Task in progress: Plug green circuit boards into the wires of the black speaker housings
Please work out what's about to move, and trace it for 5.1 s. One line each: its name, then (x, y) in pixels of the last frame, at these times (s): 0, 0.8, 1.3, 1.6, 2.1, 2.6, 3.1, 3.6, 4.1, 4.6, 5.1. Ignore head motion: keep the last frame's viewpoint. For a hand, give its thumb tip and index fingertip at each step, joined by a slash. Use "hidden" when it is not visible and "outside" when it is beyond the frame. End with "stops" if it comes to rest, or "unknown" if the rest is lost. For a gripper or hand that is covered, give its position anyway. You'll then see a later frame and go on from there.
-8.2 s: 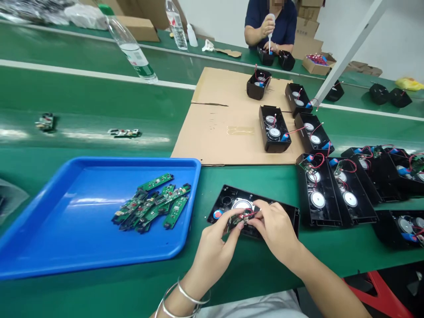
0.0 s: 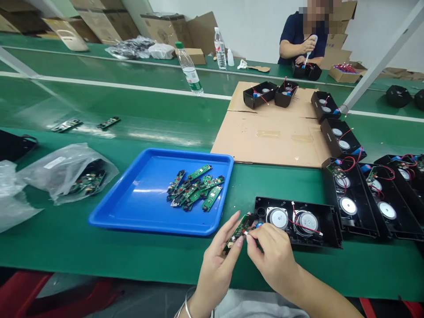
green circuit board: (238, 231) (252, 226) (245, 243) (254, 238) (265, 231) (261, 222) (264, 225) (266, 234) (264, 241) (267, 220) (271, 219)
left hand: (240, 236)/(239, 217) (237, 241)/(241, 228) (248, 254)/(246, 239) unknown
right hand: (251, 233)/(247, 245) (252, 234)/(246, 247) (300, 238)/(295, 243) (279, 235)/(276, 241) (307, 222)/(302, 230) (281, 219)/(270, 221) (282, 219)/(275, 222) (281, 219)/(280, 232) (275, 225)/(282, 221) (286, 222)/(284, 229) (288, 222)/(280, 232)

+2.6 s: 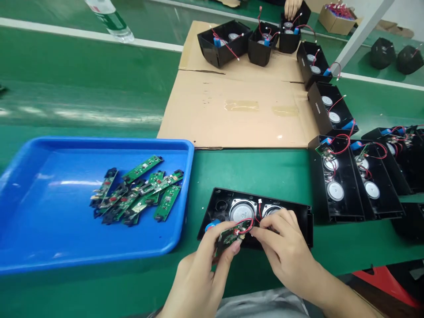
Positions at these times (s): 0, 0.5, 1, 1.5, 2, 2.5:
green circuit board: (232, 236) (239, 234) (241, 245) (238, 259) (241, 233) (246, 231)
left hand: (233, 242)/(237, 226) (241, 237)/(245, 223) (242, 246)/(251, 232) (240, 254)/(252, 241) (246, 240)/(246, 223) (249, 236)/(252, 223)
right hand: (260, 230)/(246, 233) (260, 231)/(253, 231) (259, 231)/(258, 245) (253, 236)/(261, 230) (267, 231)/(264, 241) (269, 235)/(259, 244)

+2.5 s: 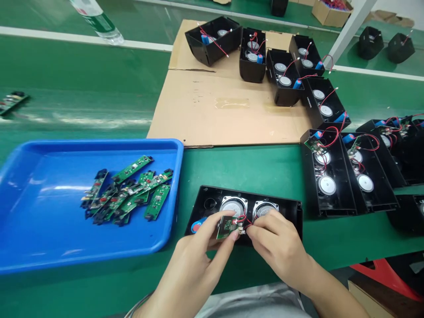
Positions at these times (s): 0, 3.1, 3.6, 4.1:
black speaker housing: (245, 216) (382, 279) (381, 268) (381, 259)
left hand: (233, 232)/(238, 219) (314, 179)/(288, 167) (325, 187)/(303, 165) (306, 181)/(293, 172)
right hand: (253, 230)/(246, 240) outside unknown

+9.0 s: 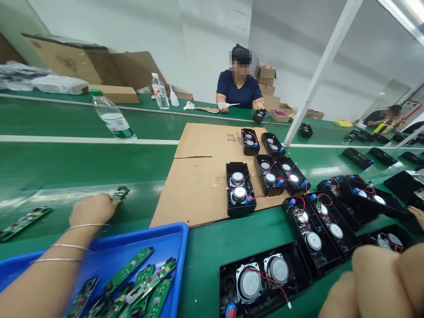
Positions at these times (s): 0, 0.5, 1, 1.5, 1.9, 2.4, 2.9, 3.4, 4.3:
green circuit board: (120, 194) (131, 250) outside outside outside outside outside outside outside

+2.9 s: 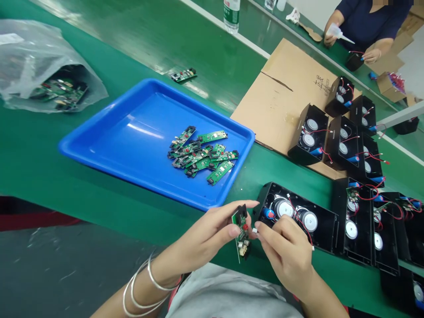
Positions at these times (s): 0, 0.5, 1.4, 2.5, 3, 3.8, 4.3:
green circuit board: (242, 231) (248, 237) (290, 251) (316, 229) (308, 227) (319, 219) (322, 219)
left hand: (248, 225)/(262, 206) (257, 234)/(272, 219) (284, 274)/(283, 250) (292, 229)/(304, 228) (290, 231)/(295, 225) (294, 225)/(296, 212) (297, 224)/(299, 213)
right hand: (264, 232)/(252, 229) (259, 241)/(250, 233) (320, 237)/(308, 244) (306, 226)/(295, 219) (299, 207)/(291, 204) (307, 212)/(306, 217) (311, 226)/(300, 231)

